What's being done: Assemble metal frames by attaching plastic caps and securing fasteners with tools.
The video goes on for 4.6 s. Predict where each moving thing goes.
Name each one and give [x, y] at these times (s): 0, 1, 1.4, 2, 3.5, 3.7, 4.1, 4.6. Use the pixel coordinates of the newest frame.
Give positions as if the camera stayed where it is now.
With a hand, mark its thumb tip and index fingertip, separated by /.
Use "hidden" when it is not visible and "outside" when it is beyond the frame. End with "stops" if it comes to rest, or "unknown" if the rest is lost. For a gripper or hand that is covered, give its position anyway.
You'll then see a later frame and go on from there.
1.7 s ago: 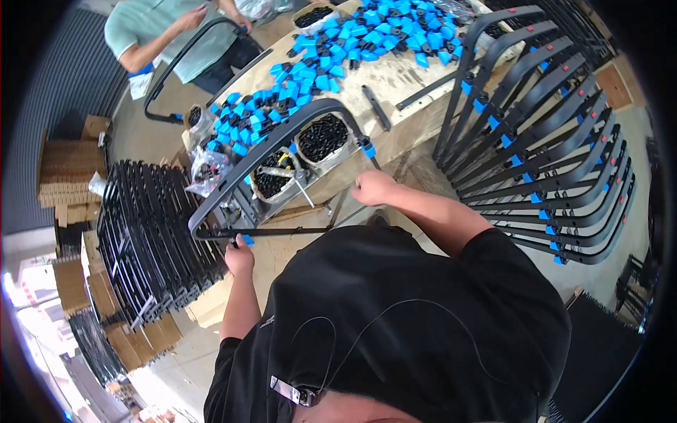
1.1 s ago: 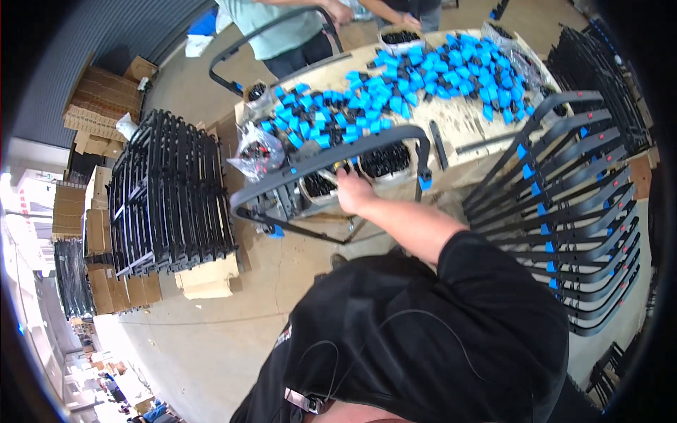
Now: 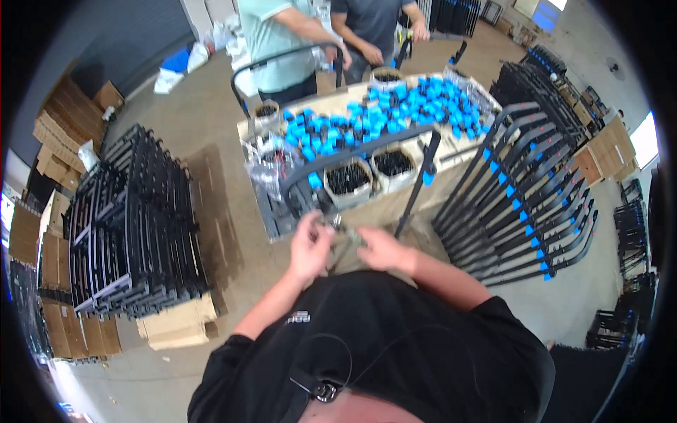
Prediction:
silver ratchet wrench: [347, 232] [357, 219] [382, 238] [371, 255] [321, 250] [316, 250] stops
yellow and black T-handle hex key: [323, 224] [276, 233] [281, 236] stops
left hand: [331, 231]/[321, 214] [279, 229]/[276, 230] [283, 229]/[279, 232] [288, 227]/[285, 226] [291, 227]/[290, 232] stops
right hand: [360, 250]/[357, 240] [353, 230]/[354, 232] [379, 249]/[381, 251] [368, 263]/[373, 266] [311, 246]/[315, 244] [305, 243]/[309, 249] [310, 246]/[314, 250] [304, 248]/[309, 253]

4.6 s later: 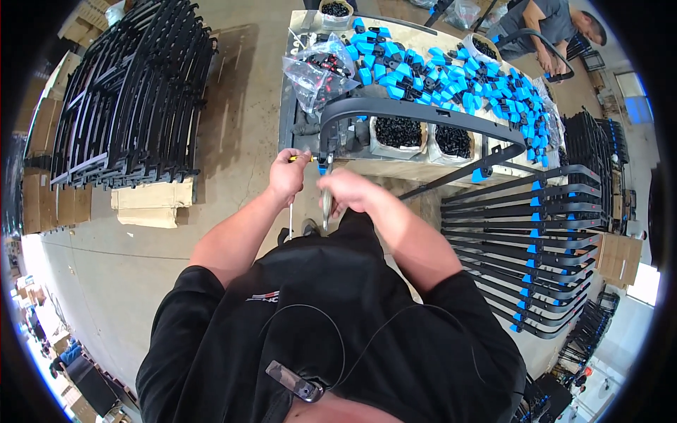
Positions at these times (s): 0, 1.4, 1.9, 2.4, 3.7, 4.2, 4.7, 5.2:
silver ratchet wrench: [327, 192] [331, 191] [332, 189] [335, 172] [334, 180] [386, 177] [379, 185] [435, 190]
yellow and black T-handle hex key: [293, 161] [295, 162] [298, 160] [299, 159] [297, 162] [279, 157] [394, 178] [479, 190]
left hand: [308, 151]/[304, 156] [309, 155]/[303, 157] [313, 151]/[306, 153] [313, 154]/[306, 156] [311, 174]/[305, 175] [293, 155]/[290, 164] [386, 198]/[383, 191] [450, 182]/[446, 180]
right hand: [316, 184]/[319, 191] [321, 188]/[321, 194] [323, 187]/[330, 190] [329, 187]/[333, 180] [327, 191]/[329, 190] [376, 180]/[376, 179] [386, 177]/[372, 171] [477, 192]/[475, 188]

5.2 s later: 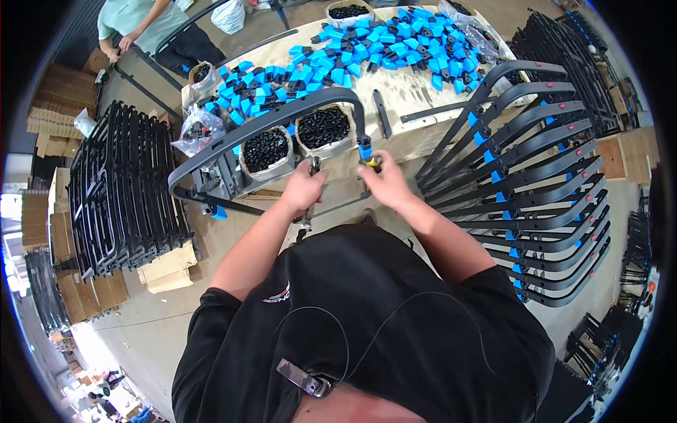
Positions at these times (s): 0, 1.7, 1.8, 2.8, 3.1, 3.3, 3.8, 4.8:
silver ratchet wrench: [311, 190] [377, 174] [382, 172] [372, 169] [376, 171] [376, 172] [377, 166] [374, 173]
yellow and black T-handle hex key: [370, 164] [390, 145] [390, 144] stops
left hand: [323, 174]/[322, 174] [367, 166]/[362, 168] [370, 160]/[367, 165] [369, 169]/[363, 170] [372, 170]/[369, 172] [370, 174]/[361, 176] [371, 162]/[370, 170] [372, 171]/[359, 169]
right hand: [365, 168]/[368, 163] [384, 131]/[384, 147] [384, 131]/[383, 146] [379, 134]/[383, 141] [378, 134]/[383, 141] [377, 135]/[382, 145] [377, 136]/[383, 144] [386, 171]/[394, 167]

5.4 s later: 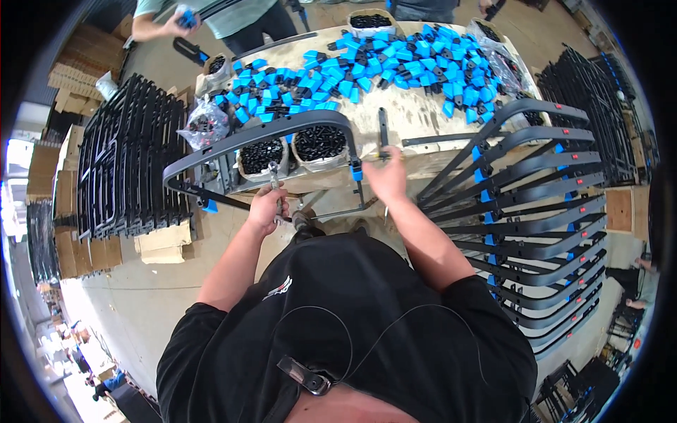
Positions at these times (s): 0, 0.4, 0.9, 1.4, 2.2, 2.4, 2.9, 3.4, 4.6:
black U-shaped metal frame with blue caps: [254, 134] [254, 134] [254, 134] [262, 139] [255, 147] [248, 148] [255, 147] [259, 140] [260, 128]
silver ratchet wrench: [276, 190] [245, 169] [239, 176] [239, 176] [239, 176] [239, 176] [239, 176] [239, 176] [243, 164]
yellow and black T-handle hex key: [381, 158] [370, 203] [266, 162] stops
left hand: [284, 189]/[284, 187] [254, 185]/[247, 179] [246, 231]/[248, 229] [219, 197]/[213, 198] [218, 207]/[217, 212] [212, 202]/[213, 210] [224, 212]/[218, 209] [228, 202]/[223, 195] [257, 173]/[253, 176]
right hand: [366, 165]/[382, 153] [361, 208]/[369, 196] [276, 183]/[283, 170] [357, 169]/[377, 167] [358, 169]/[361, 169] [360, 168]/[359, 169] [360, 167]/[361, 171] [363, 165]/[362, 169] [330, 207]/[334, 217]

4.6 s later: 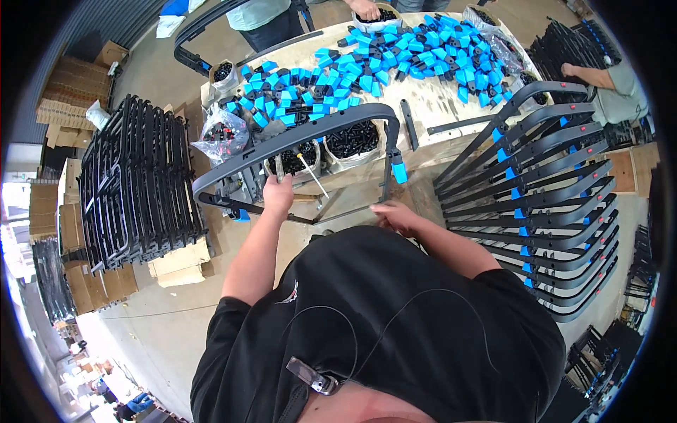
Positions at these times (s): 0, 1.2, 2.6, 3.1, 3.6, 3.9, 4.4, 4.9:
silver ratchet wrench: [279, 169] [349, 198] [414, 185] [414, 181] [406, 186] [403, 182] [396, 178] [391, 178]
yellow and black T-handle hex key: [300, 158] [406, 185] [405, 152] [406, 146] [406, 148] [411, 148] [412, 148] [408, 153]
left hand: [288, 178]/[283, 182] [349, 188]/[348, 188] [401, 174]/[398, 169] [404, 176]/[398, 169] [398, 182]/[396, 186] [399, 191]/[392, 193] [397, 189]/[382, 186] [395, 186]/[379, 189]
right hand: [370, 202]/[373, 211] [409, 184]/[408, 182] [413, 147]/[407, 153] [408, 145]/[408, 148] [400, 150]/[409, 145] [403, 149]/[416, 143] [405, 147]/[420, 147] [405, 181]/[408, 183]

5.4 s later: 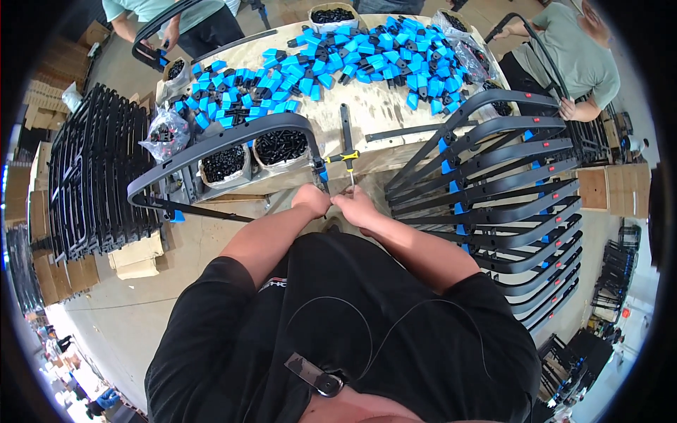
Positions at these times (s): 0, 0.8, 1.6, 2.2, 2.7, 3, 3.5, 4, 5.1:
silver ratchet wrench: [317, 184] [261, 175] [219, 174] stops
yellow and black T-handle hex key: [346, 160] [346, 158] [290, 192] [228, 163] stops
left hand: [326, 196]/[315, 198] [281, 185]/[278, 190] [232, 236]/[233, 234] [204, 234]/[202, 231] [184, 204]/[180, 202] [186, 204]/[183, 205] [189, 219]/[186, 223] [187, 212]/[183, 216] [197, 215]/[188, 205]
right hand: [333, 198]/[344, 193] [352, 184]/[349, 188] [312, 207]/[318, 209] [283, 197]/[291, 192] [322, 169]/[337, 172] [313, 169]/[319, 176] [315, 160]/[319, 175] [316, 159]/[317, 172] [326, 186]/[337, 192]

